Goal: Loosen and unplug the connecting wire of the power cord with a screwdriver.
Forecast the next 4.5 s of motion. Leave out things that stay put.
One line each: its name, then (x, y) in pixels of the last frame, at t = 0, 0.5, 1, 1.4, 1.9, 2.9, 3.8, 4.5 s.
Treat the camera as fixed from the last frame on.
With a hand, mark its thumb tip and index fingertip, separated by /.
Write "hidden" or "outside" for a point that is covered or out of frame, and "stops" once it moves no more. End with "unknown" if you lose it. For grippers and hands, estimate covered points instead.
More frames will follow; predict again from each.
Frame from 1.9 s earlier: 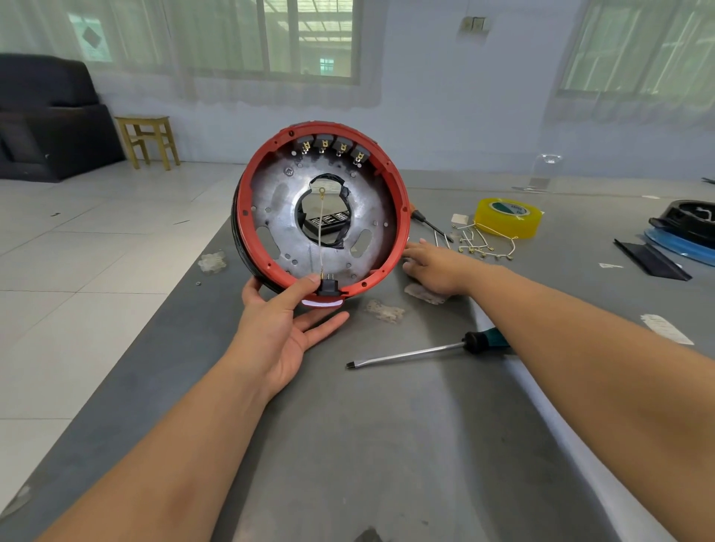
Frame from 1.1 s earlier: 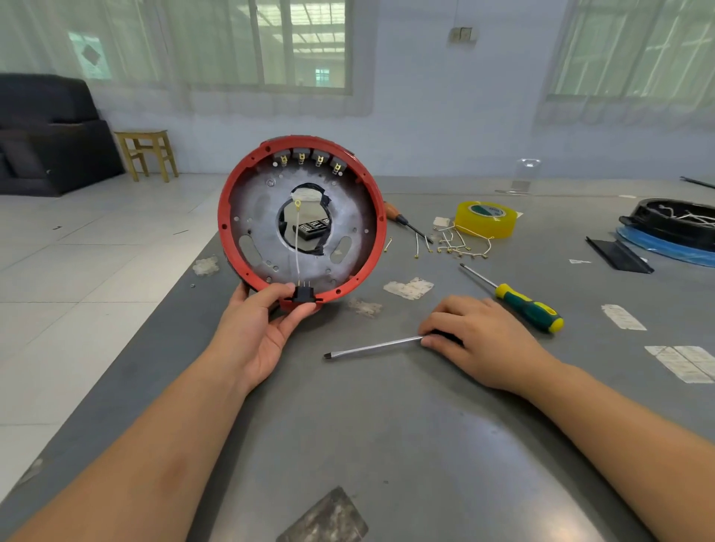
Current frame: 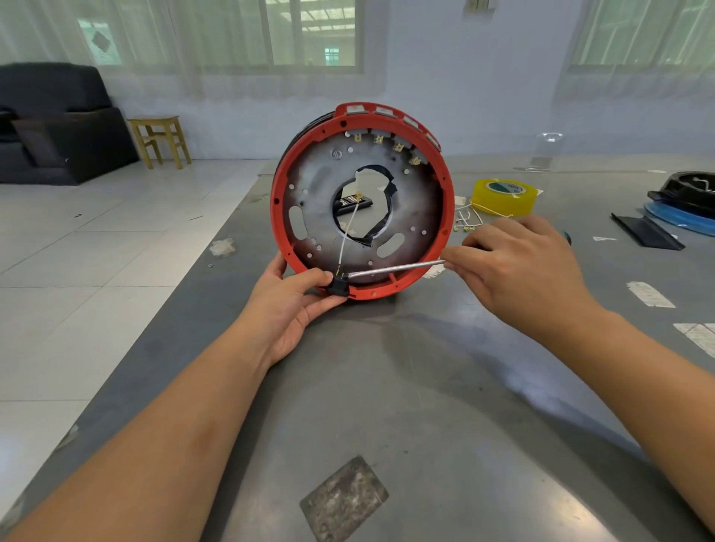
round red and black appliance base: (362, 202) (361, 203) (359, 201) (360, 201) (359, 201) (341, 197) (344, 197) (331, 195)
teal-handled flathead screwdriver: (458, 259) (458, 237) (453, 230) (453, 230) (453, 232) (452, 268) (451, 247) (455, 322)
short white wire with ring terminal: (346, 232) (346, 233) (343, 232) (344, 232) (343, 232) (328, 226) (342, 230) (332, 220)
left hand: (334, 283)/(321, 250) (333, 284)/(321, 253) (332, 284)/(320, 254) (333, 282)/(320, 253) (332, 284)/(321, 255) (325, 285)/(316, 262) (334, 281)/(297, 249) (323, 261)/(289, 248)
right hand: (459, 254)/(457, 257) (459, 231)/(451, 239) (450, 223)/(448, 233) (447, 225)/(447, 232) (442, 227)/(448, 233) (438, 259)/(445, 268) (464, 254)/(449, 266) (439, 317)/(447, 321)

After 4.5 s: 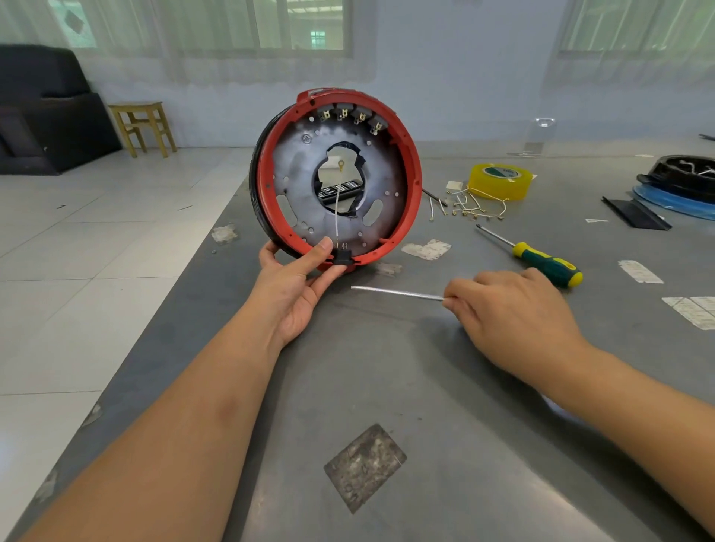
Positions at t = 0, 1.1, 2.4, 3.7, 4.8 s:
round red and black appliance base: (336, 179) (360, 179) (360, 181) (344, 247) (346, 257)
short white wire with ring terminal: (337, 203) (354, 205) (361, 205) (381, 208) (336, 210)
small black power socket: (342, 257) (352, 262) (354, 261) (337, 258) (335, 271)
left hand: (331, 244)/(295, 232) (339, 248)/(308, 227) (344, 248)/(307, 229) (317, 230)/(297, 283) (343, 215)/(350, 216)
right hand: (446, 295)/(453, 299) (348, 225)/(350, 230) (362, 212)/(361, 216) (386, 230)/(385, 240) (368, 226)/(364, 229)

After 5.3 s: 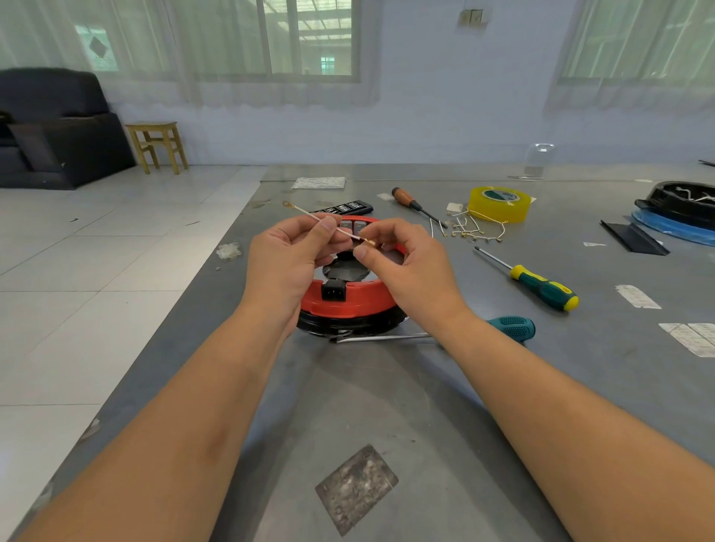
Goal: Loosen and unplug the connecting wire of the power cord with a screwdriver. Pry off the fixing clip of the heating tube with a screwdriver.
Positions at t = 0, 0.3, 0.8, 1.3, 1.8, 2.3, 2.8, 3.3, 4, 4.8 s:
teal-handled flathead screwdriver: (451, 333) (451, 333) (451, 333) (451, 333) (451, 333) (451, 333) (451, 333) (451, 333) (443, 334) (471, 308)
short white wire with ring terminal: (330, 225) (328, 225) (342, 228) (342, 241) (389, 200) (399, 212) (407, 221) (412, 227) stops
left hand: (331, 222)/(338, 223) (332, 223)/(338, 224) (333, 216)/(342, 222) (332, 217)/(341, 232) (354, 235)/(361, 239) (374, 276)/(362, 275) (373, 275)/(359, 277) (374, 278)/(360, 276) (316, 281)/(325, 269) (337, 283)/(337, 271)
right hand: (358, 247)/(361, 235) (362, 241)/(364, 239) (365, 241)/(365, 241) (362, 250)/(360, 251) (409, 217)/(407, 219) (436, 225)/(439, 221) (415, 227)/(425, 221) (412, 230)/(417, 239) (434, 333)/(438, 332) (468, 307)/(462, 308)

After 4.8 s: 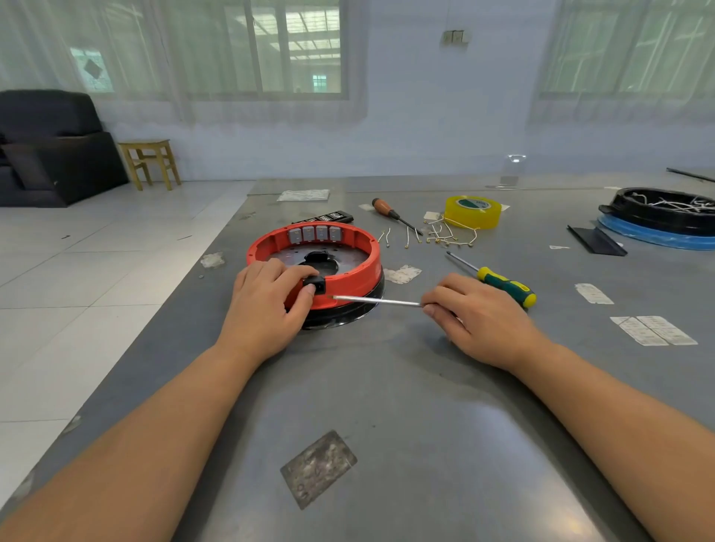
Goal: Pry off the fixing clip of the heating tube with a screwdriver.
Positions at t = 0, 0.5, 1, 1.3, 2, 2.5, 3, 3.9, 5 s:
teal-handled flathead screwdriver: (431, 305) (458, 279) (459, 282) (467, 289) stops
small black power socket: (316, 285) (316, 285) (328, 291) (328, 294) hidden hidden hidden (333, 288) (340, 276)
left hand: (308, 286)/(310, 275) (309, 286)/(308, 279) (318, 294)/(320, 274) (283, 276)/(298, 275) (272, 274)/(281, 263) (269, 267)/(284, 268) (269, 268)/(284, 272) (332, 257)/(323, 290) (335, 239)/(336, 270)
right hand: (429, 305)/(426, 306) (463, 284)/(462, 284) (444, 278)/(460, 270) (373, 265)/(376, 265) (277, 261)/(305, 280) (281, 264)/(310, 280) (275, 261)/(311, 278) (366, 259)/(363, 282) (370, 263)/(365, 282)

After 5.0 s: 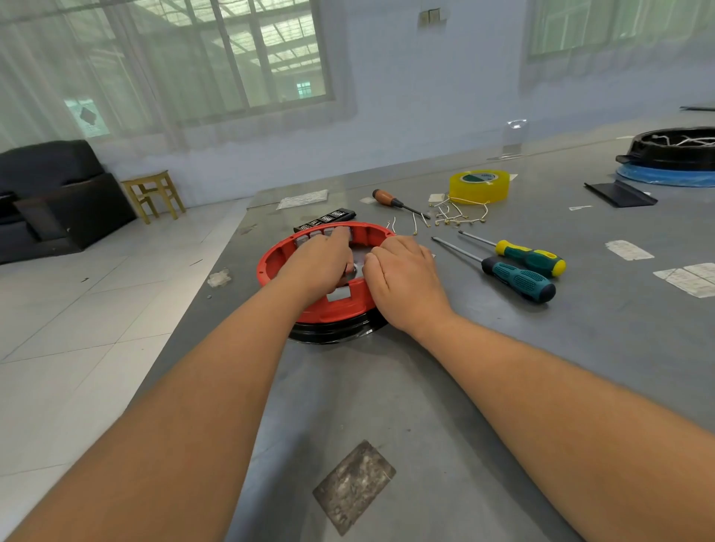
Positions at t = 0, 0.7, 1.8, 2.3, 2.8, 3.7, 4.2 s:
round red and black appliance base: (331, 282) (332, 279) (339, 285) (331, 278) (323, 279) (322, 282) (292, 311)
small black power socket: (349, 274) (334, 269) (370, 246) (444, 224) (411, 236) stops
left hand: (337, 236)/(344, 268) (357, 190)/(359, 251) (358, 243)/(363, 238) (393, 275)/(376, 276) (385, 274)/(370, 286) (385, 276)/(367, 277) (351, 321)/(345, 301)
right hand: (378, 254)/(376, 276) (319, 279)/(340, 257) (368, 251)/(371, 233) (439, 231)/(444, 217) (414, 242)/(408, 234) (402, 239)/(398, 271) (401, 239)/(389, 248)

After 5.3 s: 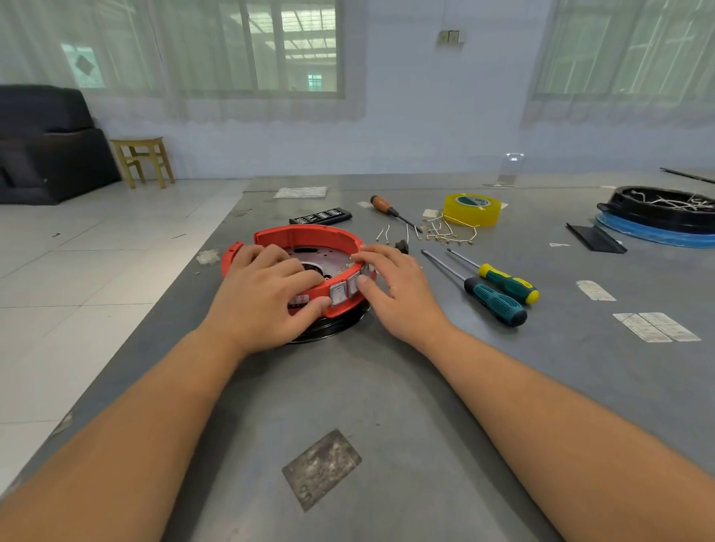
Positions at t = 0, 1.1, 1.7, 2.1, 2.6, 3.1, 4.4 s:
teal-handled flathead screwdriver: (469, 285) (470, 289) (441, 276) (400, 307) (419, 310) (415, 320) (411, 296)
left hand: (321, 295)/(308, 286) (308, 286)/(310, 275) (300, 293)/(307, 282) (296, 285)/(303, 277) (295, 283)/(308, 269) (296, 280)/(308, 266) (304, 293)/(312, 284)
right hand: (362, 276)/(354, 257) (473, 299)/(472, 294) (439, 278)/(437, 271) (394, 304)/(408, 308) (419, 304)/(432, 316) (411, 307)/(430, 334) (384, 297)/(422, 301)

